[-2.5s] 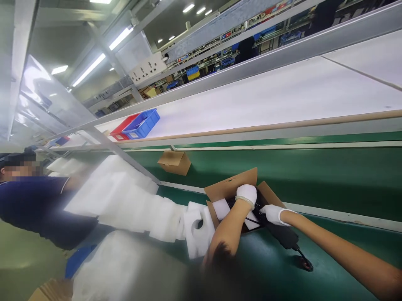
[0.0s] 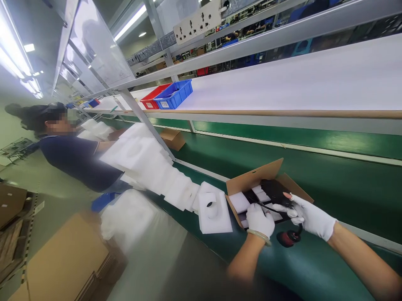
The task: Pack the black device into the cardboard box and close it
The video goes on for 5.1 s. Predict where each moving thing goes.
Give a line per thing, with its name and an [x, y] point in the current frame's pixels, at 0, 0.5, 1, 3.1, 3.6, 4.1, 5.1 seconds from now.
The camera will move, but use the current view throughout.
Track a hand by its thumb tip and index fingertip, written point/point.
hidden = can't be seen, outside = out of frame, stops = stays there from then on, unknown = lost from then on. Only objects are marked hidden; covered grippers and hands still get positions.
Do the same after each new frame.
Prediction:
brown cardboard box: [264, 199] [267, 200] [268, 202] [297, 236] [299, 237] [295, 237] [307, 234]
black device with cable and red plug: [275, 196] [278, 197] [276, 203] [279, 237] [277, 231] [275, 229] [280, 234]

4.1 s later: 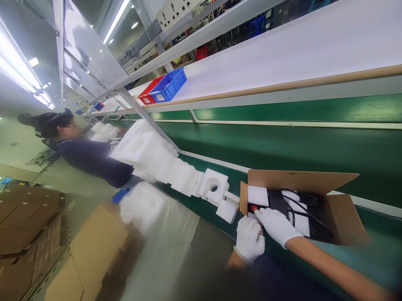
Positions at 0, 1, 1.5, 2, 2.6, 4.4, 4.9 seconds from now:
brown cardboard box: [296, 211] [307, 205] stops
black device with cable and red plug: [278, 206] [284, 210] [297, 212] [292, 209] [289, 209] [285, 211] [282, 208]
left hand: [259, 233]/[258, 225] [277, 227]/[284, 208] [298, 214]/[298, 212] [299, 203]/[303, 200] [295, 210]/[292, 195] [296, 205]/[294, 199] unknown
right hand: [266, 214]/[260, 213] [290, 222]/[285, 220] [315, 220]/[310, 222] [316, 208]/[302, 199] [305, 200]/[296, 195] unknown

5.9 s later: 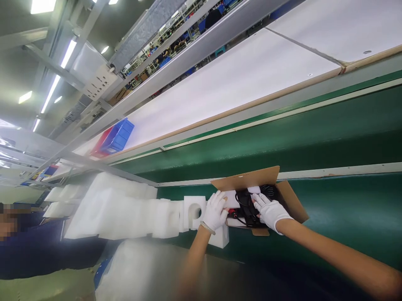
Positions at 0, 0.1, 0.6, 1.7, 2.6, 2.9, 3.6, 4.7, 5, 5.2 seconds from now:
brown cardboard box: [258, 202] [258, 203] [259, 203] [256, 209] [256, 206] [255, 207] [249, 203] [245, 198] [242, 193] [247, 188]
black device with cable and red plug: [249, 207] [249, 208] [261, 207] hidden hidden hidden hidden hidden hidden hidden
left hand: [230, 209]/[232, 201] [233, 211]/[234, 200] [259, 217]/[258, 200] [237, 230]/[234, 219] [234, 223]/[231, 214] [239, 229]/[234, 217] [240, 222]/[236, 205] [238, 217]/[234, 200] [238, 209]/[233, 196] [240, 204]/[234, 192]
right hand: [262, 212]/[253, 202] [261, 212]/[253, 202] [288, 212]/[292, 198] [286, 221]/[284, 214] [291, 219]/[288, 210] unknown

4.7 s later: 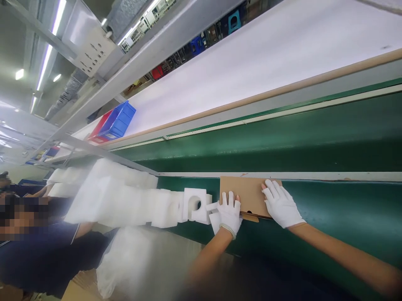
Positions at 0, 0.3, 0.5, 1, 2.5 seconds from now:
brown cardboard box: [251, 197] [249, 192] [255, 188] [254, 188] [253, 183]
left hand: [242, 216]/[239, 198] [242, 208]/[238, 194] [244, 203]/[239, 190] [249, 205]/[240, 189] [251, 202]/[239, 186]
right hand: [269, 200]/[264, 189] [261, 198]/[259, 188] [256, 213]/[251, 209] [258, 207]/[252, 205] [261, 197]/[261, 191]

